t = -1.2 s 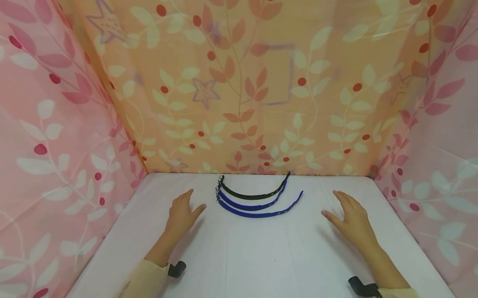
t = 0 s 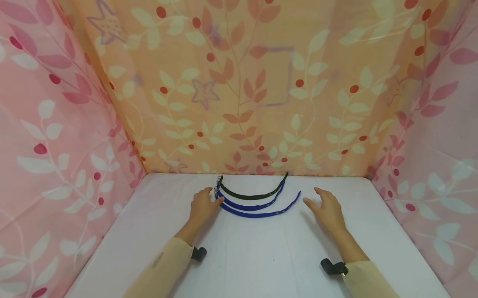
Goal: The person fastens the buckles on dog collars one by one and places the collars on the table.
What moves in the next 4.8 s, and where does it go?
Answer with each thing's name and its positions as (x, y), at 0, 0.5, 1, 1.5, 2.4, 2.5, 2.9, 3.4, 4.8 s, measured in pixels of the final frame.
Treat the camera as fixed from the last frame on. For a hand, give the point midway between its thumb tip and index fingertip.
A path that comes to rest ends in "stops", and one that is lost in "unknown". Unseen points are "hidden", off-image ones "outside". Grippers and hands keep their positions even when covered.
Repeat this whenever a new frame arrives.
blue dog collar: (258, 215) (258, 215) (258, 215) (257, 215) (256, 224) (255, 225) (258, 234) (260, 233) (262, 252)
left hand: (215, 194) (216, 195) (217, 197) (216, 198) (213, 201) (213, 202) (215, 200) (220, 199) (252, 226)
right hand: (310, 194) (301, 194) (297, 198) (296, 197) (296, 196) (297, 196) (297, 198) (296, 198) (258, 227)

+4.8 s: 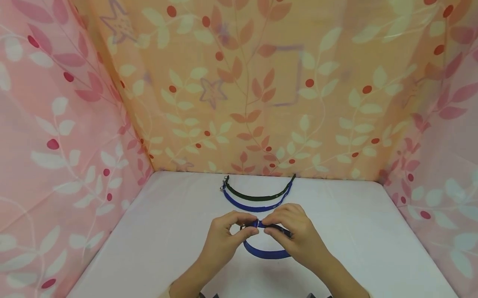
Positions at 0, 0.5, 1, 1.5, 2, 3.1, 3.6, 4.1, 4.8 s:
blue dog collar: (267, 255) (265, 252) (263, 253) (265, 256) (263, 245) (268, 262) (265, 250) (266, 256) (258, 256)
left hand: (258, 227) (260, 237) (260, 241) (253, 231) (254, 229) (255, 231) (251, 223) (263, 233) (260, 228)
right hand: (263, 229) (263, 237) (260, 238) (266, 236) (270, 235) (261, 234) (263, 235) (269, 227) (278, 225)

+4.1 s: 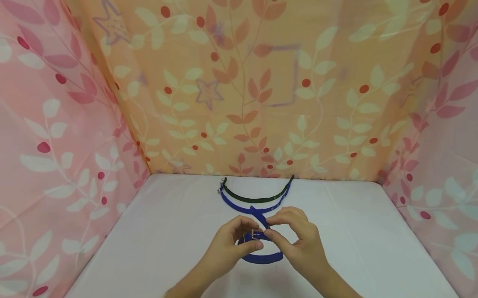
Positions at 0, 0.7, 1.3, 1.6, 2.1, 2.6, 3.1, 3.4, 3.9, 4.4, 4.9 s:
blue dog collar: (262, 259) (254, 260) (257, 260) (259, 256) (265, 254) (264, 250) (260, 254) (258, 260) (259, 262) (251, 255) (249, 263)
left hand: (260, 236) (256, 231) (258, 233) (254, 231) (243, 223) (236, 215) (255, 229) (255, 230) (259, 235) (252, 232) (253, 231)

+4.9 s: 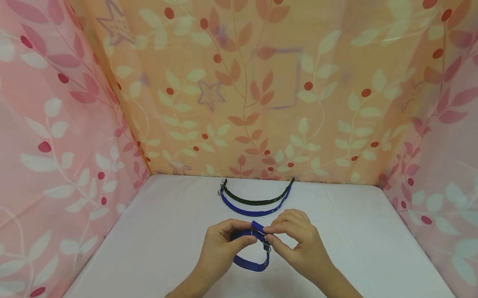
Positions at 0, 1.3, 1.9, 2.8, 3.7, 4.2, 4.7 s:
blue dog collar: (250, 266) (252, 256) (255, 249) (242, 230) (223, 223) (216, 218) (208, 214)
left hand: (254, 233) (251, 229) (243, 223) (226, 223) (204, 228) (197, 228) (191, 228)
right hand: (265, 236) (264, 234) (269, 233) (258, 234) (239, 233) (231, 229) (222, 227)

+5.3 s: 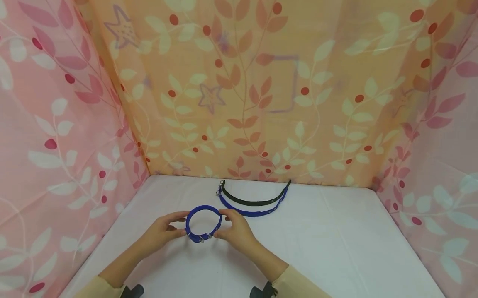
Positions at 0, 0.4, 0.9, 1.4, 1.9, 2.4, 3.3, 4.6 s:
left hand: (188, 223) (188, 222) (188, 223) (188, 224) (184, 225) (192, 216) (215, 195) (220, 191)
right hand: (214, 223) (214, 223) (212, 223) (213, 225) (218, 224) (237, 221) (279, 201) (285, 192)

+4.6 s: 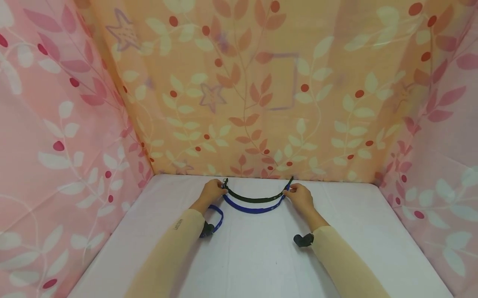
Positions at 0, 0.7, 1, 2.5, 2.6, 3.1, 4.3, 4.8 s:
blue dog collar: (255, 211) (254, 210) (255, 211) (256, 227) (257, 228) (257, 237) (262, 254) (266, 250)
left hand: (223, 189) (220, 190) (219, 189) (224, 190) (224, 192) (225, 202) (244, 219) (252, 231)
right hand: (287, 189) (287, 194) (290, 195) (286, 195) (286, 195) (282, 200) (266, 228) (266, 233)

